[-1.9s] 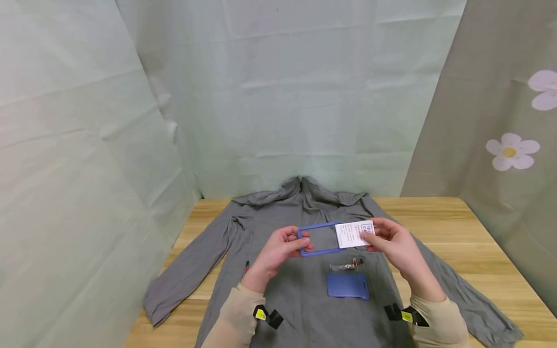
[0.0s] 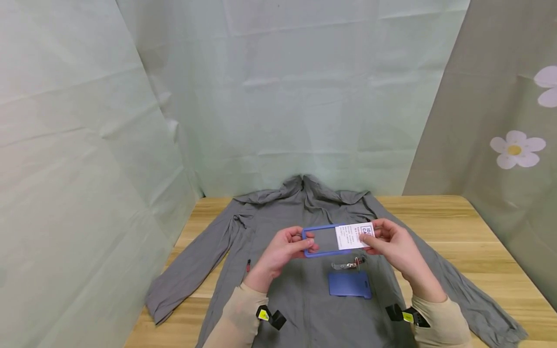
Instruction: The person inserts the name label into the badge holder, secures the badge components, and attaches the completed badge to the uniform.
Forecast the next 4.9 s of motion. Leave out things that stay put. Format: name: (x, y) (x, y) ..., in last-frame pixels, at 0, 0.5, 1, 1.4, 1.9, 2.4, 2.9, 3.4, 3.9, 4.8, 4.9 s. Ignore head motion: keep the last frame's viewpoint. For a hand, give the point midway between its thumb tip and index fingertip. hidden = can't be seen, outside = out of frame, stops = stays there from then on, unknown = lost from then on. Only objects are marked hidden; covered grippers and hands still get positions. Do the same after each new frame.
white printed name label: (355, 236) (353, 237) (349, 237) (346, 238) (342, 240) (340, 239) (340, 239) (338, 239) (334, 240) stops
right hand: (355, 234) (353, 235) (349, 235) (348, 235) (342, 238) (346, 238) (347, 237) (344, 238) (341, 241) stops

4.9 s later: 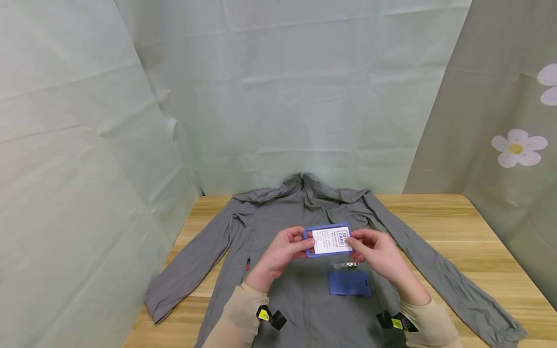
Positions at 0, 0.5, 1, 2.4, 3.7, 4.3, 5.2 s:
blue badge holder frame: (327, 241) (328, 241) (329, 242) (329, 242) (329, 242) (325, 239) (318, 233)
white printed name label: (332, 241) (330, 242) (329, 242) (328, 243) (327, 242) (324, 238) (316, 233)
right hand: (337, 241) (337, 244) (337, 244) (338, 245) (338, 245) (338, 240) (353, 258)

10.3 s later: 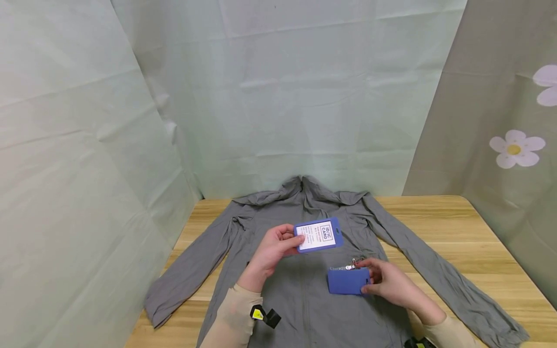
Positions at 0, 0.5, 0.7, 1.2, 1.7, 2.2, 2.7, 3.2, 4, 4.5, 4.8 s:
solid blue badge back plate: (349, 281) (347, 281) (346, 280) (345, 277) (350, 262) (360, 246) (373, 230) (359, 219) (352, 229) stops
right hand: (349, 281) (347, 281) (346, 280) (345, 275) (351, 258) (364, 242) (378, 228) (365, 218) (359, 222) stops

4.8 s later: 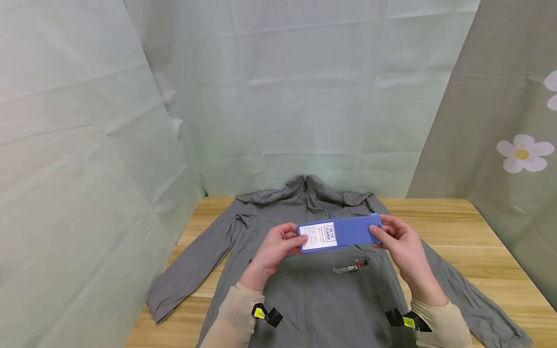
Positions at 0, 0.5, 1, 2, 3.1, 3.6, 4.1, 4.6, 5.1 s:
solid blue badge back plate: (358, 230) (357, 231) (357, 231) (352, 233) (348, 232) (343, 234) (338, 236) (335, 238) (335, 239)
right hand: (364, 224) (363, 223) (363, 223) (357, 227) (361, 227) (356, 230) (352, 234) (347, 239) (347, 238)

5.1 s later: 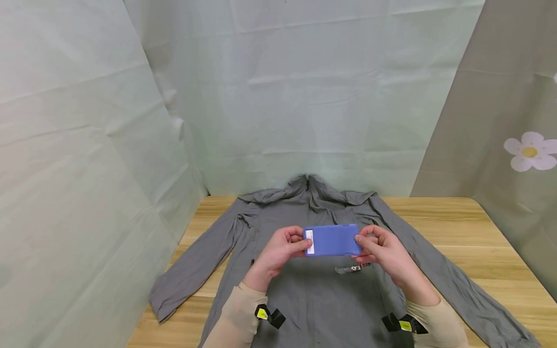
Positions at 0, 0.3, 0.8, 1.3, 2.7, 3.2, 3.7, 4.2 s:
right hand: (349, 239) (348, 241) (348, 241) (347, 241) (340, 243) (339, 242) (341, 241) (338, 245)

